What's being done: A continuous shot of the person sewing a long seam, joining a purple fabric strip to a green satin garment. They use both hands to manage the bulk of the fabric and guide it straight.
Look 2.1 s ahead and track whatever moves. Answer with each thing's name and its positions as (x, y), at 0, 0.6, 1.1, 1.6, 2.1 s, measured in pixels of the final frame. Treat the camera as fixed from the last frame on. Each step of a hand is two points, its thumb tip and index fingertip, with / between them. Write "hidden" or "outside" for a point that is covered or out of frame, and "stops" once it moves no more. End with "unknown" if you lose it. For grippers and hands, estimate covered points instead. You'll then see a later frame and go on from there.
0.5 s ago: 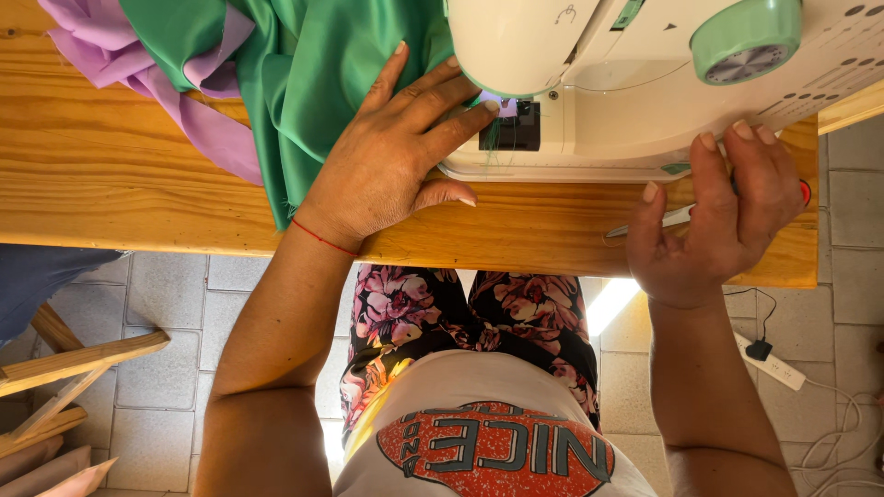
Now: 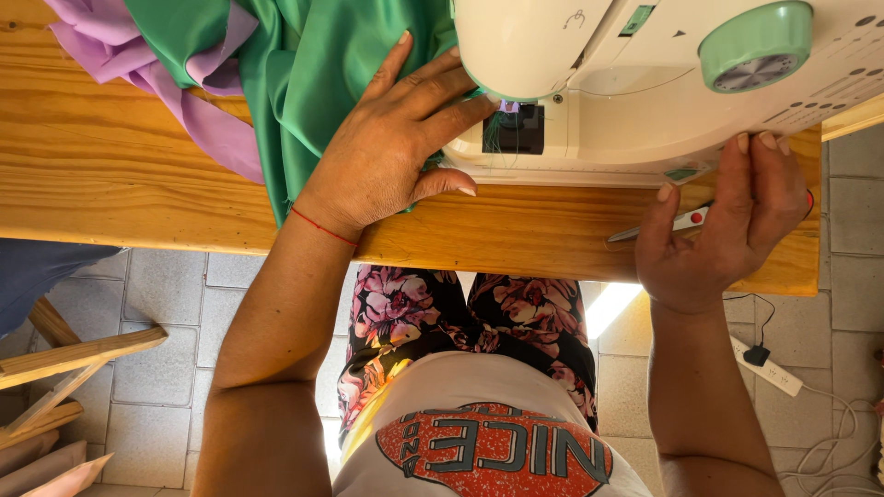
right hand: (674, 186)/(737, 141) (692, 186)/(750, 144) (694, 188)/(732, 149) (695, 188)/(731, 150) (708, 181)/(733, 148)

